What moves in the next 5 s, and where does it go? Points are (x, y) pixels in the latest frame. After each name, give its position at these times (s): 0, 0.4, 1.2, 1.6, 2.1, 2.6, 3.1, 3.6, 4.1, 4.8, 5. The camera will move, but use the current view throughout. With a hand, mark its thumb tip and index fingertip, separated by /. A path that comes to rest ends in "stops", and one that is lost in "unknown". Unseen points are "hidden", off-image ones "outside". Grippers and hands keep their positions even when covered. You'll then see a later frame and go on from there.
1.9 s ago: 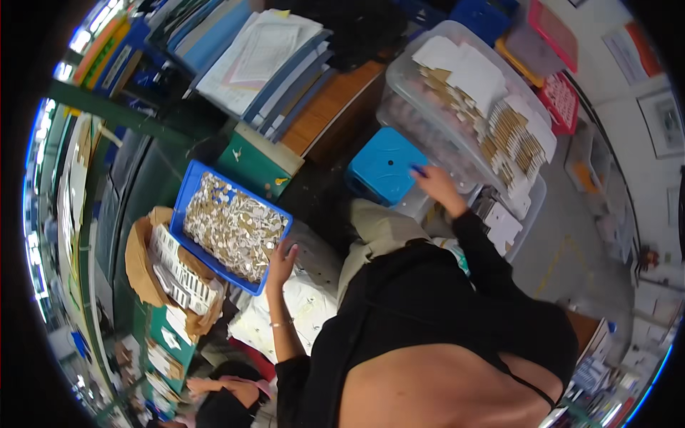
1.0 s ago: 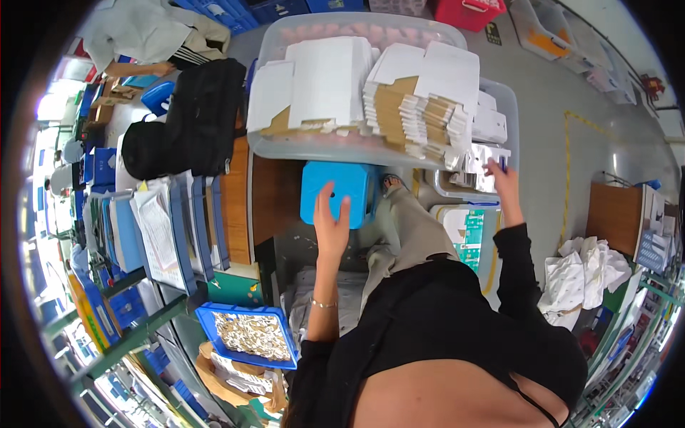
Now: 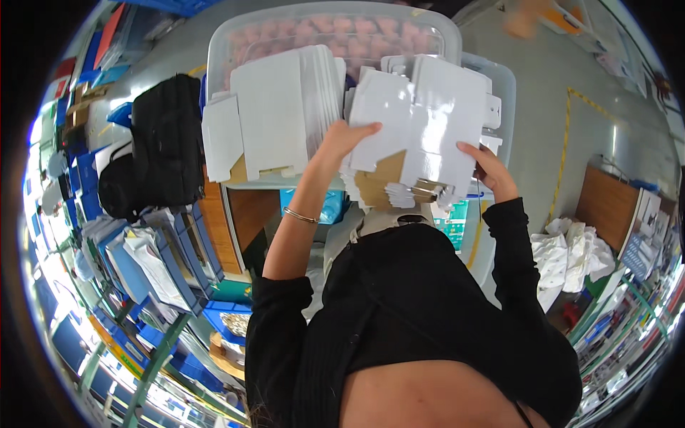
blue-handled screwdriver: hidden hidden hidden hidden hidden hidden hidden (191, 297) (224, 306) (225, 313) (222, 324)
large stack of white box blanks: (415, 128) (433, 138) (452, 141) (451, 145) (460, 167) (263, 297) (225, 348) (217, 346) (221, 356) (221, 378) (221, 378)
left hand: (375, 132)/(354, 136) (399, 147)/(365, 145) (403, 137)/(371, 136) (396, 131)/(371, 139) (432, 194)/(404, 153) (304, 279)/(270, 241) (257, 356)/(256, 343) (229, 338)/(227, 342) (249, 329)/(252, 340) (252, 336)/(256, 351) (255, 342)/(259, 356)
right hand: (464, 146)/(462, 152) (477, 160)/(475, 157) (500, 165)/(498, 161) (505, 139)/(496, 138) (401, 93)/(392, 104) (228, 231)/(237, 236) (205, 299)/(215, 299) (197, 306)/(198, 295) (226, 313)/(225, 301) (230, 319)/(227, 310) (226, 329)/(218, 321)

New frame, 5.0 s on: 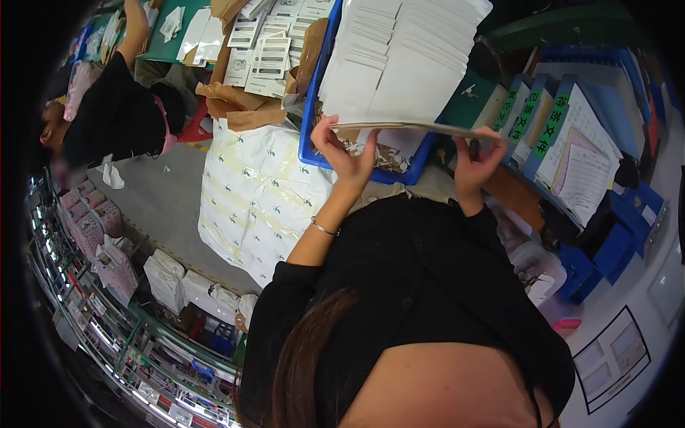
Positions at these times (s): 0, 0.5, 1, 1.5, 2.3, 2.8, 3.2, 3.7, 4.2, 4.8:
blue-handled screwdriver: (473, 150) (458, 141) (443, 134) (409, 174) (443, 195) (452, 248) (480, 173) (418, 174) (404, 152) (412, 163)
small bunch of white box blanks: (409, 131) (408, 142) (375, 124) (343, 121) (330, 190) (346, 280) (328, 156) (318, 168) (318, 169) (324, 166)
left hand: (373, 133)/(330, 113) (371, 128)/(349, 114) (333, 165)/(313, 160) (336, 191)/(330, 161) (289, 259)/(287, 227) (331, 301)/(319, 259) (321, 198)/(308, 195) (316, 191)/(308, 194) (321, 195)/(314, 199) (321, 191)/(313, 193)
right hand: (456, 138)/(477, 135) (438, 141)/(450, 133) (432, 139)/(441, 139) (391, 164)/(397, 169) (419, 193)/(429, 165) (432, 234)/(434, 193) (469, 164)/(464, 156) (414, 160)/(406, 173) (391, 143)/(388, 157) (407, 151)/(405, 169)

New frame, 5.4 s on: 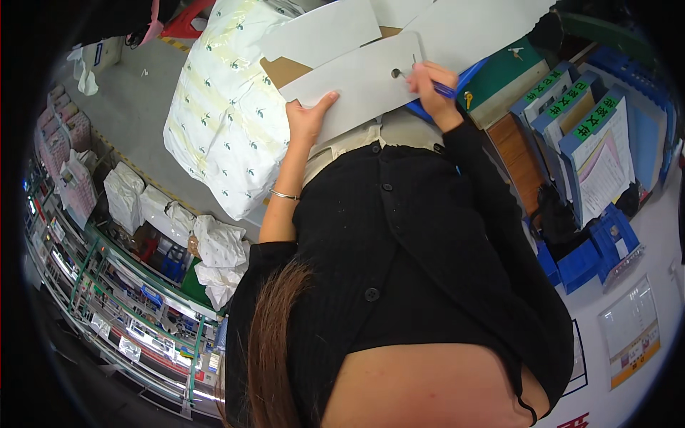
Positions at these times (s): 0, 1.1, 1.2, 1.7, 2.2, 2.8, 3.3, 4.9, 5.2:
blue-handled screwdriver: (430, 85) (506, 125) (504, 130) (520, 133) (485, 64) (500, 85) (469, 98) (539, 147) (539, 156)
small bunch of white box blanks: (337, 62) hidden outside stops
small bunch of white box blanks: hidden hidden hidden hidden (426, 28) (440, 40) (420, 56) (398, 86) (406, 85)
right hand: (422, 70)/(418, 89) (529, 122)/(505, 135) (525, 124)/(502, 138) (518, 108)/(512, 99) (473, 62)/(483, 51) (489, 74)/(498, 63) (457, 84)/(465, 82) (530, 123)/(531, 84) (523, 143)/(504, 110)

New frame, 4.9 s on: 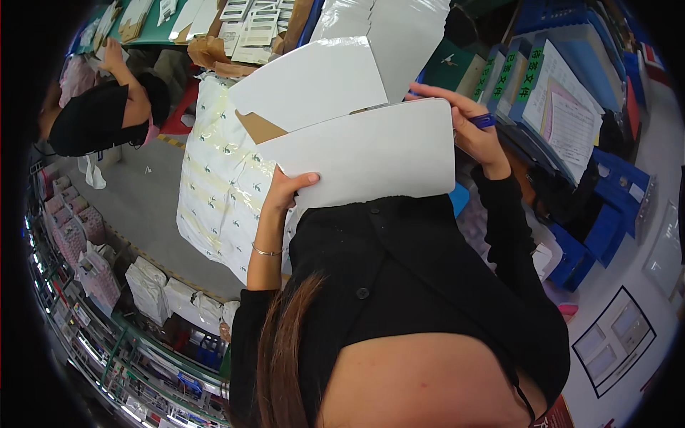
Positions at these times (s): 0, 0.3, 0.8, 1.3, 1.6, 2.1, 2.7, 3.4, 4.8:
blue-handled screwdriver: (472, 122) (474, 129) (472, 128) (455, 113) (430, 116) (410, 121) (420, 118) (399, 130) (471, 152)
small bunch of white box blanks: (348, 126) (354, 124) (358, 126) (337, 120) (309, 122) (315, 132) (317, 128) (325, 119) (204, 12)
left hand: (319, 181)/(312, 156) (313, 168)/(312, 143) (313, 158)/(317, 141) (310, 159)/(308, 146) (304, 154)/(296, 151) (310, 160)/(301, 160) (314, 157)/(303, 156) (318, 152)/(308, 150) (211, 18)/(209, 35)
right hand: (454, 107)/(441, 77) (455, 126)/(428, 108) (456, 121)/(429, 107) (450, 97)/(430, 98) (431, 101)/(421, 112) (403, 110)/(404, 122) (414, 105)/(414, 118) (391, 118)/(394, 129) (489, 140)/(478, 149)

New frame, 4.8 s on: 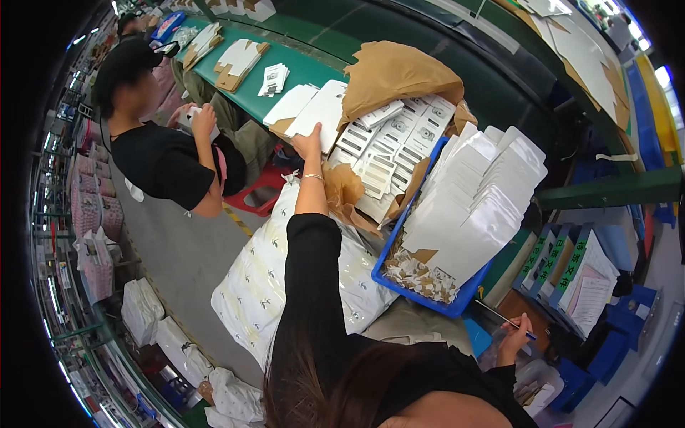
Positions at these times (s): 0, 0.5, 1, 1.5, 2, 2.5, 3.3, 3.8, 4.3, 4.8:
blue-handled screwdriver: (512, 323) (524, 303) (498, 249) (500, 270) (486, 299) (522, 273) (501, 332) (501, 316) (490, 304) (473, 298)
small bunch of white box blanks: hidden hidden (454, 238) (461, 252) (452, 276) (470, 252) (426, 309) (429, 301) (401, 281) (399, 280)
left hand: (315, 122)/(306, 138) (354, 111)/(323, 98) (435, 225)/(423, 204) (434, 255)/(424, 241) (421, 271)/(411, 259) (416, 296)/(419, 261) (378, 338)/(372, 318) (408, 328)/(393, 319) (388, 299)/(373, 296) (388, 300)/(375, 297)
right hand: (527, 314)/(518, 321) (521, 285)/(514, 285) (490, 245)/(491, 248) (495, 264)/(499, 257) (482, 285)/(489, 278) (517, 269)/(516, 274) (487, 333)/(494, 306) (490, 318)/(494, 299) (492, 292)/(484, 298) (474, 288)/(469, 296)

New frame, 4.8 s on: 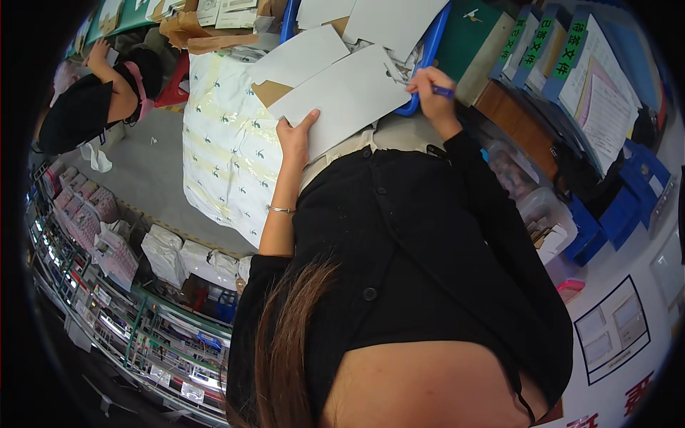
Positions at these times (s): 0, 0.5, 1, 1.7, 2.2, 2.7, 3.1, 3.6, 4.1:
blue-handled screwdriver: (428, 88) (446, 111) (415, 98) (428, 90) (426, 91) (478, 102) (510, 106) (521, 127) (519, 105)
small bunch of white box blanks: (325, 86) (329, 84) (327, 80) (327, 64) (329, 65) (312, 68) (98, 87) outside outside
left hand: (316, 113)/(304, 115) (316, 111)/(304, 113) (316, 112)/(305, 113) (319, 99)/(309, 100) (319, 101)/(308, 100) (303, 108)/(291, 110) (118, 100)/(119, 103) outside/(180, 4) outside
right hand: (425, 74)/(422, 87) (436, 92)/(431, 104) (410, 86)/(408, 98) (430, 75)/(425, 87) (412, 73)/(410, 83) (483, 96)/(474, 101) (551, 108)/(530, 122) (549, 119)/(526, 128) (531, 84)/(512, 92)

